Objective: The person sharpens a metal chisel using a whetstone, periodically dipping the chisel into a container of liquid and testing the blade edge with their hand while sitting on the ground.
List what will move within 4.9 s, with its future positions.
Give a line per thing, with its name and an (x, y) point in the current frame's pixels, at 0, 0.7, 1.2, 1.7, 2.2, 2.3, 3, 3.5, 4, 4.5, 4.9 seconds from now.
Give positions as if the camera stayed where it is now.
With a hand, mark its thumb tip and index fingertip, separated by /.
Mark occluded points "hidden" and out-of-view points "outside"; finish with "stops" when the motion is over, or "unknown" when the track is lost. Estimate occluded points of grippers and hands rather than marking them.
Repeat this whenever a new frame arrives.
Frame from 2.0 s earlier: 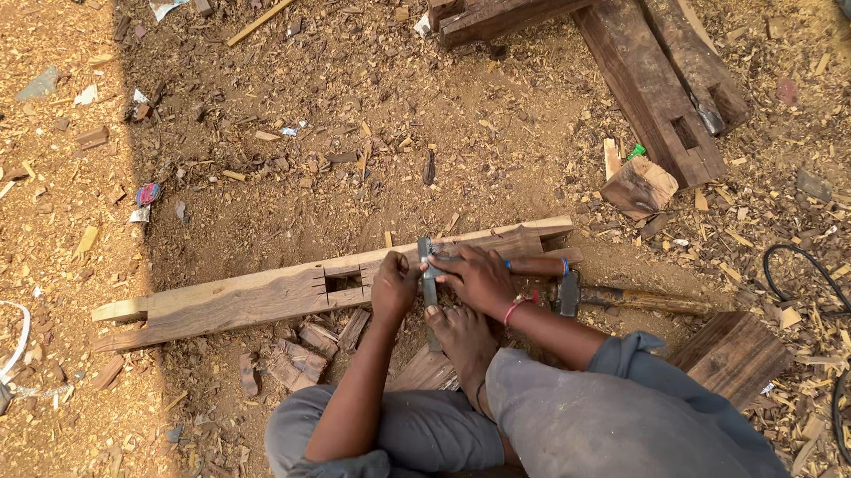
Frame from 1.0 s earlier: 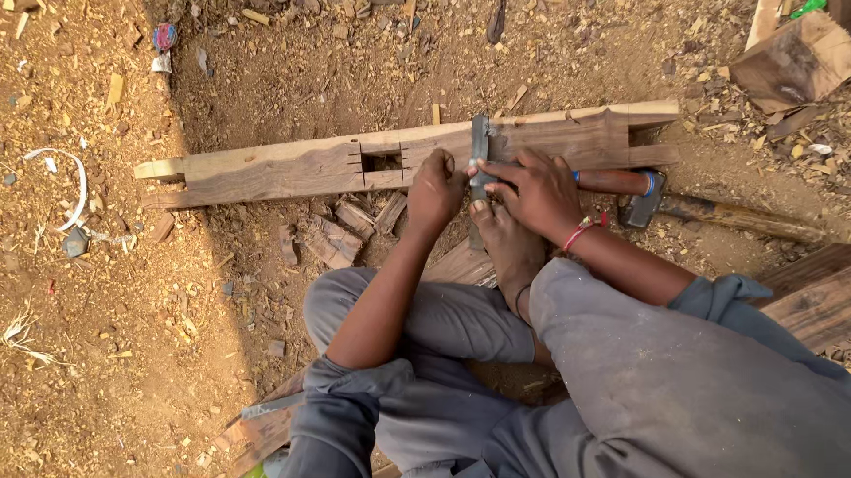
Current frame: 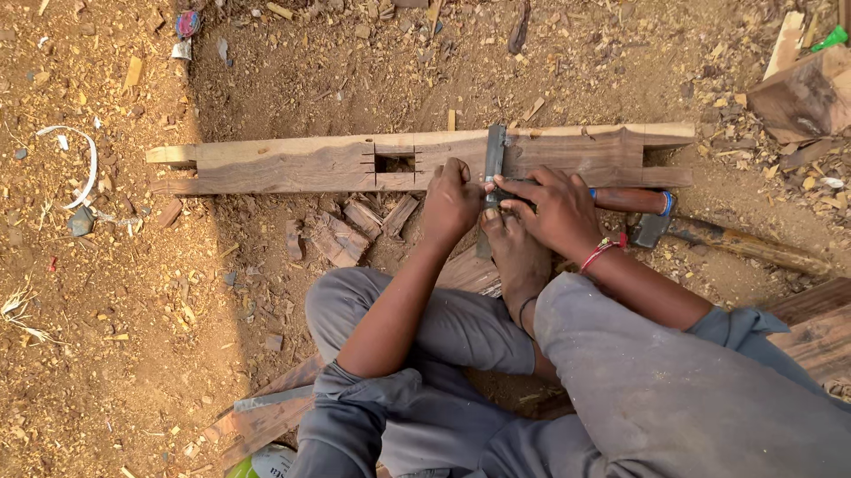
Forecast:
wooden-handled metal chisel with blue rings: (594, 197) (588, 188) (591, 182) (588, 166) (588, 172) (587, 198) (589, 205) (584, 201) (584, 207) (585, 200) (586, 181)
left hand: (488, 180)/(460, 175) (483, 181)/(459, 182) (486, 170)/(462, 171) (482, 151)/(458, 152) (484, 159)/(459, 160) (484, 176)/(460, 178) (484, 185)/(461, 190) (480, 184)/(458, 189) (479, 192)/(455, 197) (481, 185)/(458, 190) (483, 164)/(457, 170)
right hand: (506, 204)/(499, 177) (503, 200)/(493, 177) (501, 193)/(493, 168) (497, 178)/(491, 152) (497, 182)/(492, 157) (497, 201)/(491, 176) (499, 211)/(492, 186) (496, 210)/(490, 187) (497, 218)/(486, 194) (497, 211)/(488, 186) (498, 189)/(489, 164)

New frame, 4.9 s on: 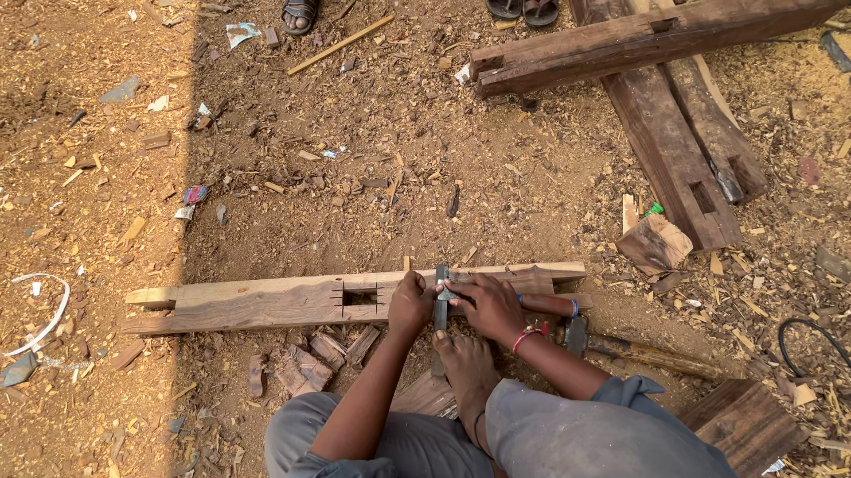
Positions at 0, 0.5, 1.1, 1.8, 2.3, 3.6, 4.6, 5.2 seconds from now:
wooden-handled metal chisel with blue rings: (523, 300) (525, 304) (524, 306) (521, 312) (522, 312) (514, 305) (515, 320) (517, 329)
left hand: (441, 286)/(421, 291) (442, 285)/(423, 285) (441, 292)/(422, 289) (437, 300)/(420, 299) (439, 295)/(421, 297) (435, 289)/(418, 285) (433, 305)/(418, 304) (434, 319)/(416, 322)
right hand: (455, 303)/(448, 283) (453, 302)/(449, 282) (452, 307)/(447, 288) (449, 316)/(444, 296) (451, 313)/(445, 294) (445, 305)/(443, 286) (445, 322)/(442, 302) (449, 334)/(444, 315)

